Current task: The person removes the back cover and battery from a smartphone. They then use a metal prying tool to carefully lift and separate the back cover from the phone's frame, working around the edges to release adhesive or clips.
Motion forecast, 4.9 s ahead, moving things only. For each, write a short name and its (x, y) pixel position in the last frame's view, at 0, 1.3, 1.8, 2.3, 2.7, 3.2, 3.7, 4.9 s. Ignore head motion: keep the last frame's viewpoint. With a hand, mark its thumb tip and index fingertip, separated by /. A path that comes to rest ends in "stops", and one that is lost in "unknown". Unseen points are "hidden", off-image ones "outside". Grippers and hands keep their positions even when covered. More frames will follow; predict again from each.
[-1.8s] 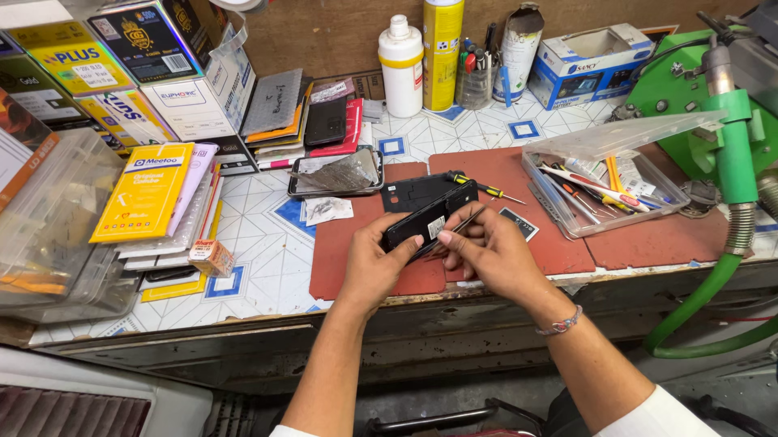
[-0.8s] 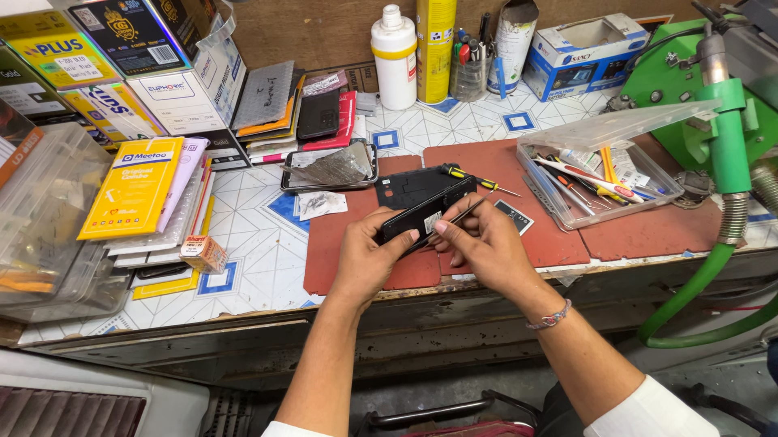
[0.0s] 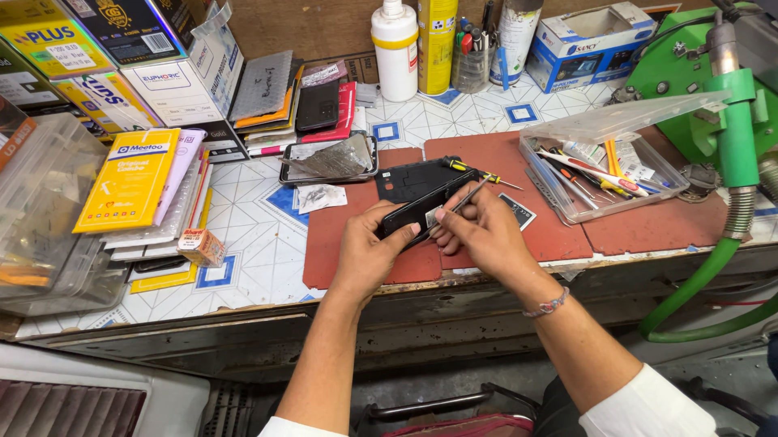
black smartphone with its back off: (427, 209) (424, 208) (424, 210) (409, 213) (429, 208) (426, 209) (426, 208) (419, 209)
thin metal prying tool: (457, 209) (454, 203) (460, 206) (466, 210) (471, 212) (451, 219) (454, 217) (441, 200)
left hand: (418, 230)/(420, 219) (417, 227)/(416, 213) (417, 227)/(416, 214) (413, 225)/(415, 212) (416, 227)/(412, 212) (415, 226)/(412, 211) (416, 228)/(415, 214) (409, 217)/(410, 204)
right hand: (442, 210)/(449, 211) (433, 210)/(436, 218) (445, 202)/(459, 200) (412, 216)/(429, 201) (463, 205)/(477, 204) (431, 223)/(454, 212) (432, 219)/(450, 213) (423, 213)/(440, 205)

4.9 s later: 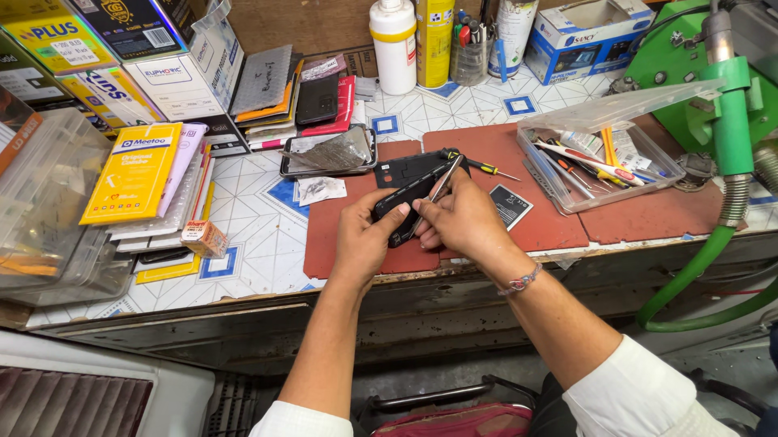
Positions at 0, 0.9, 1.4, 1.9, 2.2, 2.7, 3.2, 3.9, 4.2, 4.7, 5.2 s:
thin metal prying tool: (438, 191) (445, 197) (448, 203) (457, 210) (458, 214) (459, 203) (446, 211) (451, 222) (454, 218) (453, 215) (451, 198)
left hand: (406, 208)/(407, 195) (408, 209)/(410, 197) (394, 205)/(391, 189) (397, 213)/(381, 205) (396, 216)/(376, 209) stops
right hand: (419, 203)/(437, 195) (420, 205)/(437, 201) (429, 202)/(434, 204) (443, 206)/(451, 207) (442, 207)/(451, 208) (438, 200)/(450, 206) (431, 209)/(439, 212) (423, 230)/(442, 218) (438, 216)/(447, 209) (433, 216)/(442, 218) (429, 208)/(437, 206)

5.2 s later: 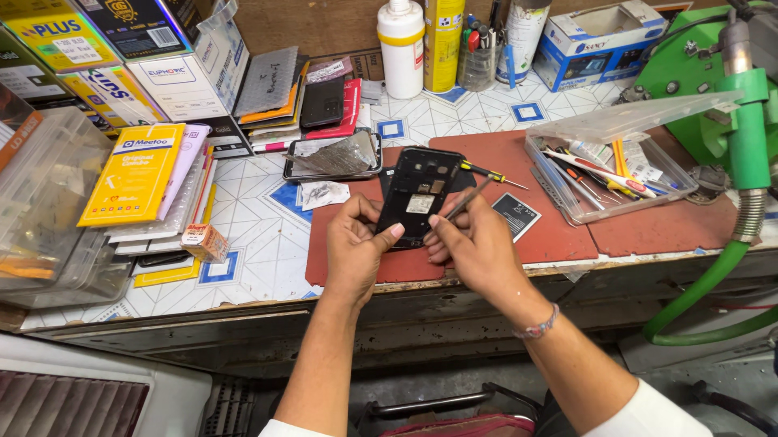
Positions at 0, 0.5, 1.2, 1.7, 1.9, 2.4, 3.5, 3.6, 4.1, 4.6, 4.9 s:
thin metal prying tool: (458, 208) (450, 222) (460, 210) (465, 225) (465, 227) (468, 227) (446, 215) (443, 216) (468, 206) stops
right hand: (436, 217)/(444, 215) (427, 229)/(442, 226) (432, 220)/(438, 222) (449, 221)/(457, 221) (445, 226)/(454, 227) (449, 224)/(459, 225) (428, 223)/(443, 217) (427, 224)/(441, 221) (449, 211)/(456, 213) (451, 210)/(449, 220) (449, 210)/(445, 226)

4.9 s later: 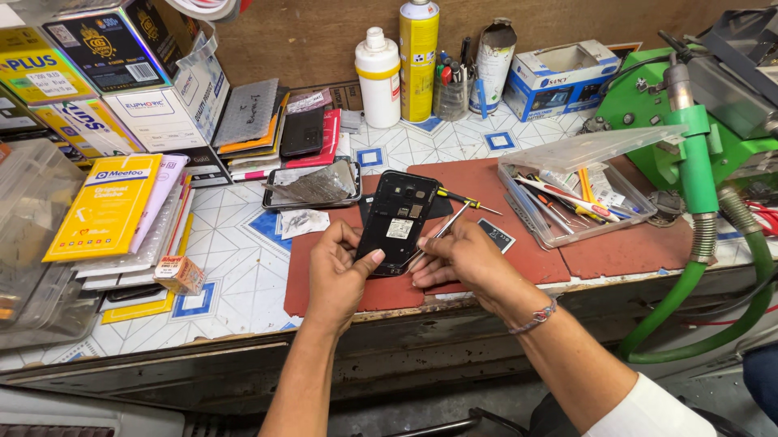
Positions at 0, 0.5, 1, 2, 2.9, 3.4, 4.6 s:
black smartphone with its back off: (396, 222) (390, 217) (389, 221) (387, 220) (396, 224) (403, 228) (376, 235)
thin metal prying tool: (439, 234) (435, 233) (440, 233) (441, 239) (443, 243) (442, 244) (438, 261)
right hand: (425, 237)/(421, 251) (423, 231)/(415, 239) (421, 236)/(430, 236) (423, 243)/(428, 242) (423, 246)/(430, 245) (421, 247)/(430, 247) (424, 257)/(420, 260)

